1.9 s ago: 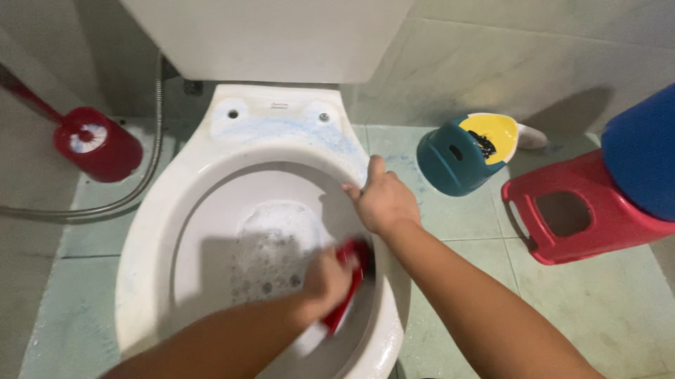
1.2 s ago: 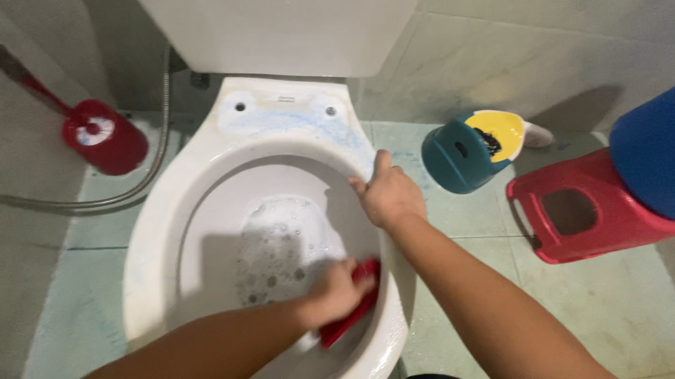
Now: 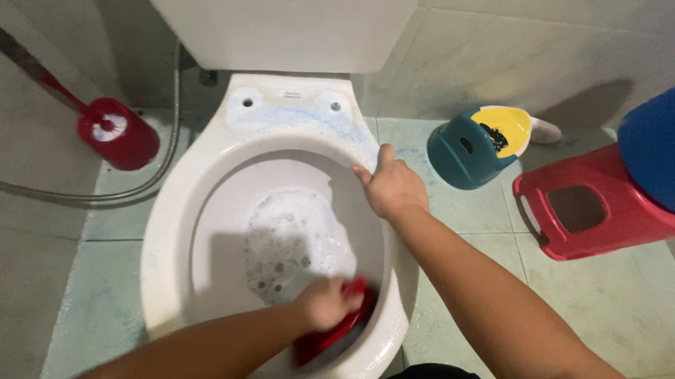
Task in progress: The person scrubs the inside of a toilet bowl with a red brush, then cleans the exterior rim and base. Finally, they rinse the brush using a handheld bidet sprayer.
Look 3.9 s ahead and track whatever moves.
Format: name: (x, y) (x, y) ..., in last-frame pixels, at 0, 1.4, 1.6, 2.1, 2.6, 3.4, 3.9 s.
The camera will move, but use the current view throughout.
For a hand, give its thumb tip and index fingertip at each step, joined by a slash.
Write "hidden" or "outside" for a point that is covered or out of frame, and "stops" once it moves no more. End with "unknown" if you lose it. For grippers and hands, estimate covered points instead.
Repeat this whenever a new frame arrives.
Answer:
red hand scrub brush: (337, 323) (348, 236) (313, 333) (344, 209) (329, 315) (310, 323) (283, 216)
left hand: (357, 297)/(344, 294) (344, 210)/(337, 219) (339, 307)/(336, 303) (337, 186)/(339, 198) (350, 292)/(335, 295) (336, 310)/(311, 297) (277, 202)/(278, 191)
right hand: (354, 168)/(383, 164) (352, 169)/(382, 164) (356, 167)/(384, 165) (352, 168)/(381, 165) (356, 167)/(384, 166) (358, 160)/(390, 159) (341, 167)/(357, 144)

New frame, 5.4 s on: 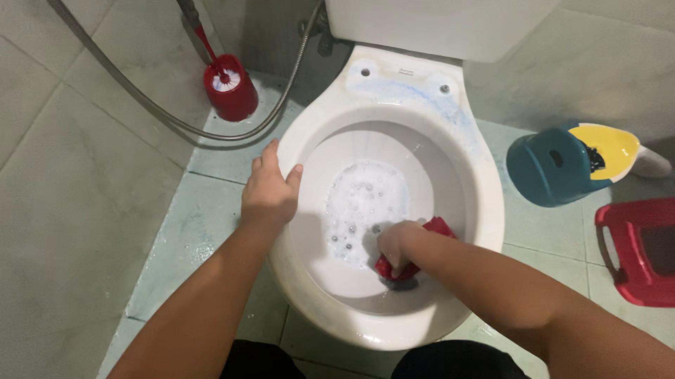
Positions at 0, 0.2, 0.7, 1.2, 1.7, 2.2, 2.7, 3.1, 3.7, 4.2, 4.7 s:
red hand scrub brush: (415, 251) (338, 267) (388, 293) (309, 213) (407, 264) (322, 231) (334, 260) (342, 162) (334, 204) (330, 259) (334, 180)
left hand: (298, 166)/(271, 138) (301, 167)/(273, 139) (302, 167)/(275, 138) (303, 165)/(276, 138) (305, 167)/(279, 140) (307, 168)/(280, 141) (311, 169)/(285, 142) stops
right hand: (392, 278)/(389, 261) (316, 248)/(316, 240) (365, 309)/(363, 296) (301, 190)/(299, 198) (384, 282)/(379, 263) (312, 208)/(312, 214) (315, 243)/(326, 241) (357, 142)/(348, 152) (341, 175)/(339, 189) (313, 236)/(320, 236) (349, 155)/(341, 170)

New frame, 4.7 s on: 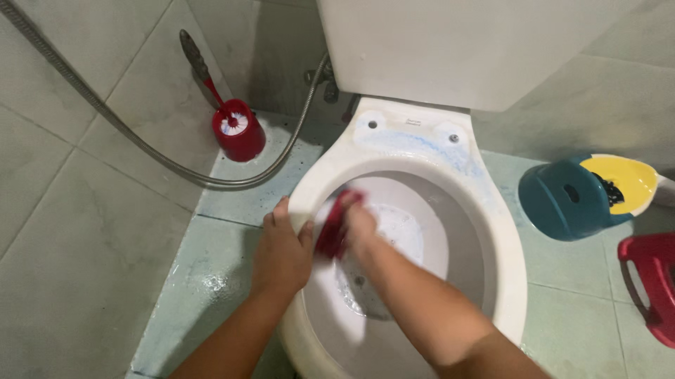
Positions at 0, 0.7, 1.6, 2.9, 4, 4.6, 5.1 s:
red hand scrub brush: (336, 224) (351, 333) (331, 282) (359, 189) (407, 225) (382, 214) (401, 214)
right hand: (351, 199)/(343, 214) (324, 325)/(338, 319) (321, 256)/(321, 263) (354, 216)/(359, 212) (383, 212)/(390, 223) (371, 233)/(382, 232) (398, 226)/(397, 213)

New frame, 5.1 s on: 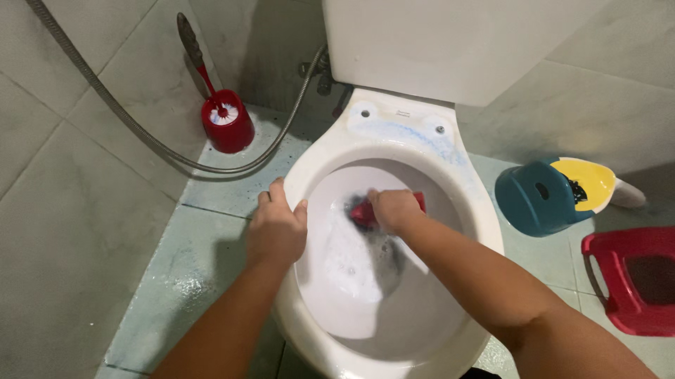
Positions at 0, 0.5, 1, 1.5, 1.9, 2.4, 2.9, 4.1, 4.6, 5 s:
red hand scrub brush: (384, 210) (380, 249) (337, 260) (340, 262) (342, 278) (341, 276) (372, 295) (429, 111) (461, 134) (476, 195)
right hand: (380, 221)/(380, 209) (374, 248)/(369, 244) (326, 250)/(351, 246) (331, 241)/(356, 242) (332, 249)/(353, 253) (331, 248)/(351, 253) (350, 293)/(369, 264) (417, 115)/(430, 108) (446, 135)/(462, 132) (480, 198)/(492, 191)

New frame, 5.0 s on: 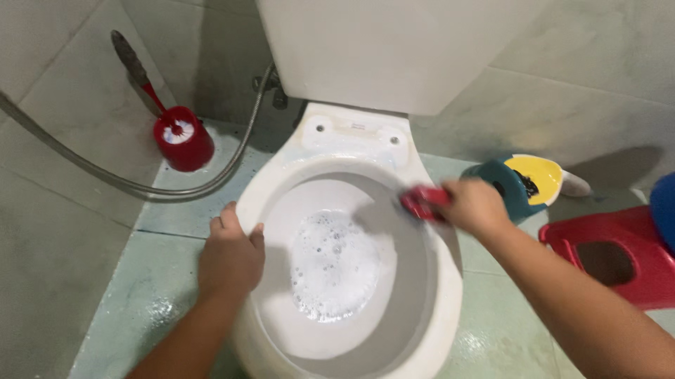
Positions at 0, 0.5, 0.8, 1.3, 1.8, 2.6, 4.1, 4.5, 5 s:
red hand scrub brush: (428, 204) (454, 256) (422, 198) (446, 222) (422, 283) (340, 173) (284, 234) (277, 299) (297, 334)
left hand: (261, 229)/(230, 207) (259, 227)/(229, 204) (257, 229)/(228, 207) (257, 230)/(227, 209) (261, 230)/(230, 208) (264, 230)/(234, 209) (244, 219)/(241, 200) stops
right hand: (432, 207)/(442, 200) (448, 243)/(465, 244) (430, 205)/(439, 204) (400, 240)/(410, 236) (404, 279)/(408, 268) (331, 196)/(334, 196) (283, 224)/(284, 222) (272, 303)/(266, 290) (299, 340)/(283, 327)

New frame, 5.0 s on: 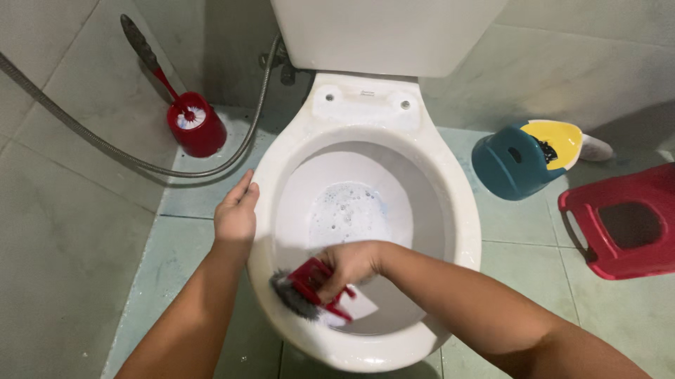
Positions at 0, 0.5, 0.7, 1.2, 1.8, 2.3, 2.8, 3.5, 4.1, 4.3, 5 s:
red hand scrub brush: (315, 291) (371, 298) (345, 295) (353, 225) (333, 191) (365, 195) (303, 271) (290, 231) (316, 208) (297, 272) (317, 305)
left hand: (253, 185)/(250, 172) (251, 182)/(245, 171) (252, 181)/(245, 178) (270, 185)/(242, 194) (278, 189)/(246, 198) (281, 190)/(249, 197) (279, 187)/(248, 199) (278, 186)/(245, 199) (279, 187)/(247, 199) (279, 186)/(247, 199) (277, 180)/(244, 191)
right hand: (318, 296)/(302, 285) (368, 309)/(353, 303) (340, 306)/(344, 298) (346, 236)/(359, 226) (324, 178)/(329, 177) (362, 181)/(372, 184) (304, 272)/(303, 259) (290, 239)/(290, 235) (312, 208)/(303, 213) (286, 268)/(290, 257) (295, 302)/(292, 293)

